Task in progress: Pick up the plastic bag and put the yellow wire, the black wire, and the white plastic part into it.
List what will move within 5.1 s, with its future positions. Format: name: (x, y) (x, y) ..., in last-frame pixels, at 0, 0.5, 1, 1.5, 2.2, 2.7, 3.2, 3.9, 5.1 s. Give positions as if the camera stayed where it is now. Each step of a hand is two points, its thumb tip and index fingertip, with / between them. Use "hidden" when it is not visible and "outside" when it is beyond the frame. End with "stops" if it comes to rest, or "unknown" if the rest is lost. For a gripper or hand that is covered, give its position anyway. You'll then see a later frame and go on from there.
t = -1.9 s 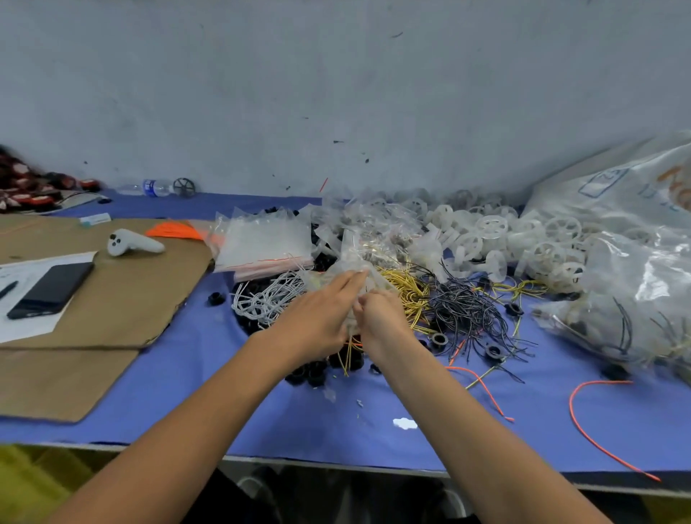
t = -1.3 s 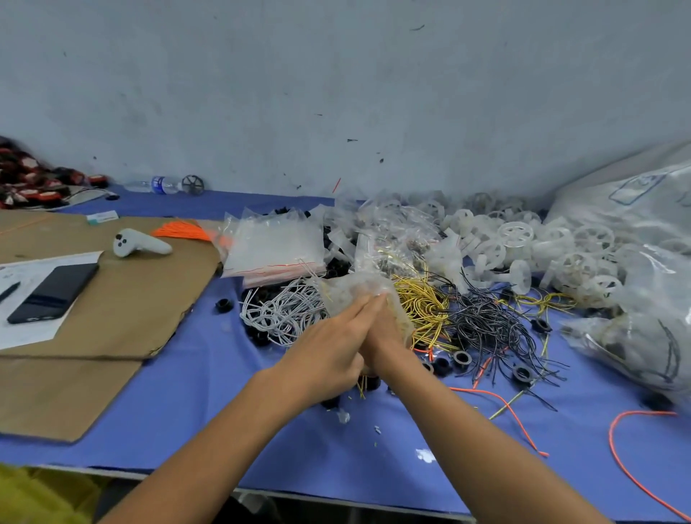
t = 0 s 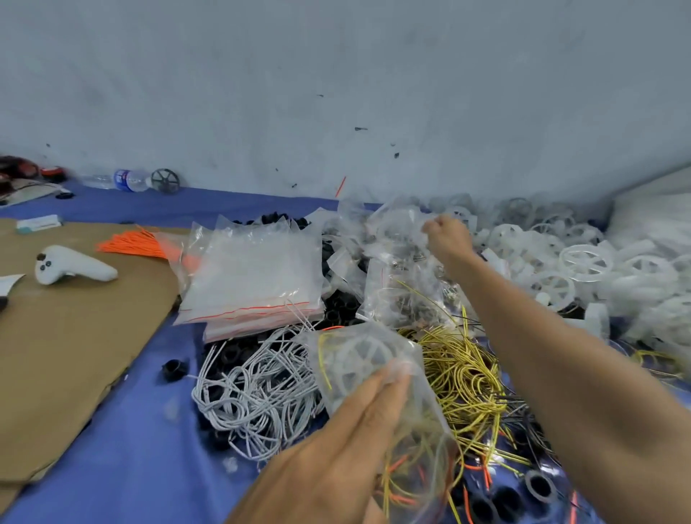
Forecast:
clear zip bag with red seal: hidden (407, 443) (409, 417) (392, 364) (411, 398) (405, 482) (408, 495) outside outside
small clear packet of parts: (402, 225) outside hidden hidden hidden hidden hidden hidden hidden
right hand: (431, 227)/(427, 234) outside (386, 469)/(357, 473) (336, 380)/(333, 352) (419, 364)/(511, 337) (437, 352)/(467, 373) (437, 369)/(470, 363) (353, 381)/(373, 381) (399, 379)/(429, 401)

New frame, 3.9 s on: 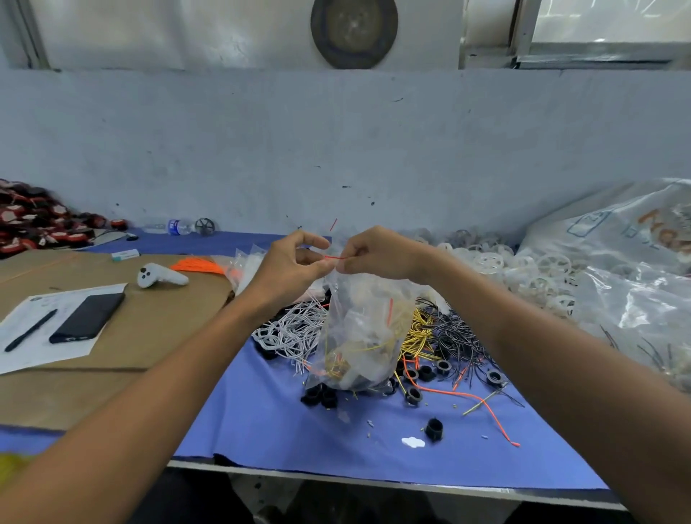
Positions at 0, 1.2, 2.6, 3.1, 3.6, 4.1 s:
clear zip bag with red seal: (364, 327) (358, 327) (351, 329) (351, 335) (346, 326) (342, 326)
left hand: (333, 262)/(328, 246) (333, 264)/(332, 268) (355, 270)/(353, 265) (384, 272)/(379, 273) (340, 271)/(336, 273) (301, 272)/(297, 275)
right hand: (336, 264)/(344, 270) (352, 268)/(360, 270) (384, 271)/(393, 274) (385, 270)/(389, 274) (383, 268)/(387, 273) (389, 266)/(393, 273)

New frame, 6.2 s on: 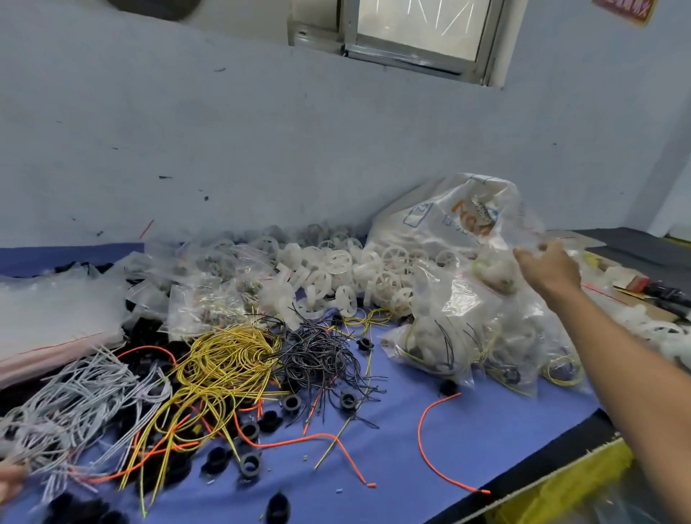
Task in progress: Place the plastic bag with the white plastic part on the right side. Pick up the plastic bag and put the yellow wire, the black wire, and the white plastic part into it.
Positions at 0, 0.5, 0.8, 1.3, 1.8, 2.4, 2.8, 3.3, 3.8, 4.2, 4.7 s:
clear zip bag with red seal: hidden (28, 315) (41, 313) (39, 315) (62, 394) (100, 393) (148, 393) (193, 416) (118, 359) (123, 401) (128, 406)
yellow wire bunch: hidden hidden hidden hidden hidden hidden hidden hidden hidden (255, 342) (252, 307)
right hand: (515, 250)/(538, 249) (240, 400)/(248, 372) (241, 402)/(247, 379) (243, 404)/(251, 384) (259, 380)/(258, 380) (181, 424)/(185, 454) (204, 415)/(223, 454) (174, 505)/(166, 496) (133, 441)/(116, 445) (276, 343)/(278, 348) (278, 302)/(281, 300)

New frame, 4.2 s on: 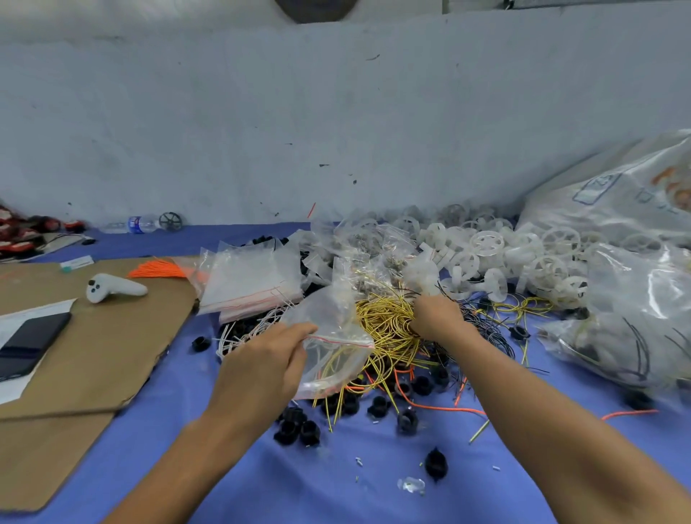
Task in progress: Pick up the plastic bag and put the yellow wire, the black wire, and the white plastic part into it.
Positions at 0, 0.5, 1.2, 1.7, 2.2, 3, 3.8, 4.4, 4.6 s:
clear zip bag with red seal: (327, 340) (329, 345) (332, 335) (335, 350) (357, 347) (366, 362) (365, 350) (377, 344) (355, 335)
yellow wire bunch: (405, 313) (406, 281) (358, 399) (351, 396) (344, 392) (366, 363) (366, 351) (327, 336) (314, 330)
black wire bunch: hidden hidden hidden hidden hidden (459, 342) (442, 255) hidden hidden
left hand: (301, 345)/(317, 327) (312, 354)/(320, 332) (347, 341)/(352, 330) (366, 366)/(391, 344) (340, 339)/(348, 318) (341, 334)/(350, 314) (341, 312)/(350, 312) (356, 346)/(379, 321) (366, 364)/(384, 335)
right hand: (424, 317)/(426, 322) (430, 279)/(432, 277) (376, 380)/(365, 379) unknown

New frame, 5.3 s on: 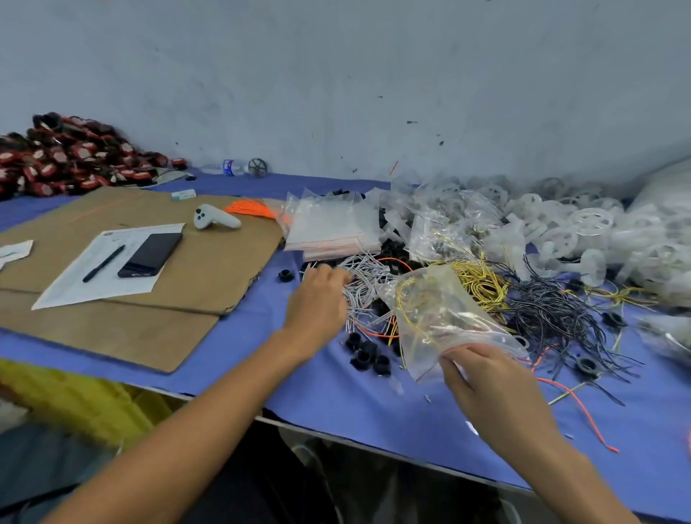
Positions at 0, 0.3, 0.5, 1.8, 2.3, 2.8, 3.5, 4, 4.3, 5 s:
clear zip bag with red seal: (443, 317) (436, 318) (439, 319) (415, 300) (378, 319) (399, 294) (412, 297) (428, 298) (427, 285) (415, 208)
yellow wire bunch: (421, 303) (422, 307) (426, 307) hidden hidden (395, 270) hidden hidden hidden hidden
small black plastic rings: hidden (287, 276) (288, 276) hidden hidden hidden (416, 365) hidden hidden hidden
left hand: (338, 292)/(343, 285) (310, 303)/(318, 292) (313, 299)/(316, 294) (403, 317)/(411, 309) unknown
right hand: (449, 366)/(454, 377) (476, 344)/(474, 327) (482, 328)/(481, 316) (425, 323)/(427, 316) (404, 300)/(396, 294) (438, 320)/(435, 309) (420, 359)/(415, 357) (437, 314)/(421, 275) (428, 306)/(418, 299) (430, 215)/(425, 161)

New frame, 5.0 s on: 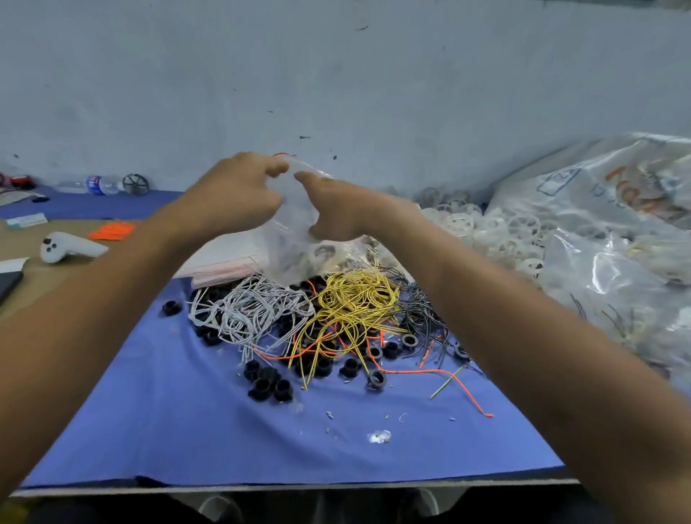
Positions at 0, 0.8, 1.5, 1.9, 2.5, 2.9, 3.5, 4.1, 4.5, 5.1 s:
clear zip bag with red seal: (297, 227) (313, 261) (312, 265) (317, 290) (305, 286) (300, 287) (298, 294) (301, 299) (300, 301) (291, 270)
white plastic wheel part: hidden hidden (451, 222) (435, 212) (323, 316) (310, 322) (307, 333) hidden hidden (289, 305)
left hand: (266, 194)/(288, 169) (299, 266)/(309, 216) (299, 274)/(309, 225) (291, 288)/(318, 263) (286, 324)/(304, 256) (289, 326)/(313, 262) (281, 331)/(320, 267) (277, 338)/(318, 273) (266, 290)/(300, 266) (241, 213)/(266, 202)
right hand: (312, 233)/(303, 180) (450, 255)/(456, 243) (462, 231)/(461, 225) (445, 210)/(441, 206) (339, 318)/(325, 311) (319, 311)/(306, 317) (305, 303)/(288, 287) (284, 306)/(284, 299) (299, 302)/(292, 292) (288, 302)/(267, 252)

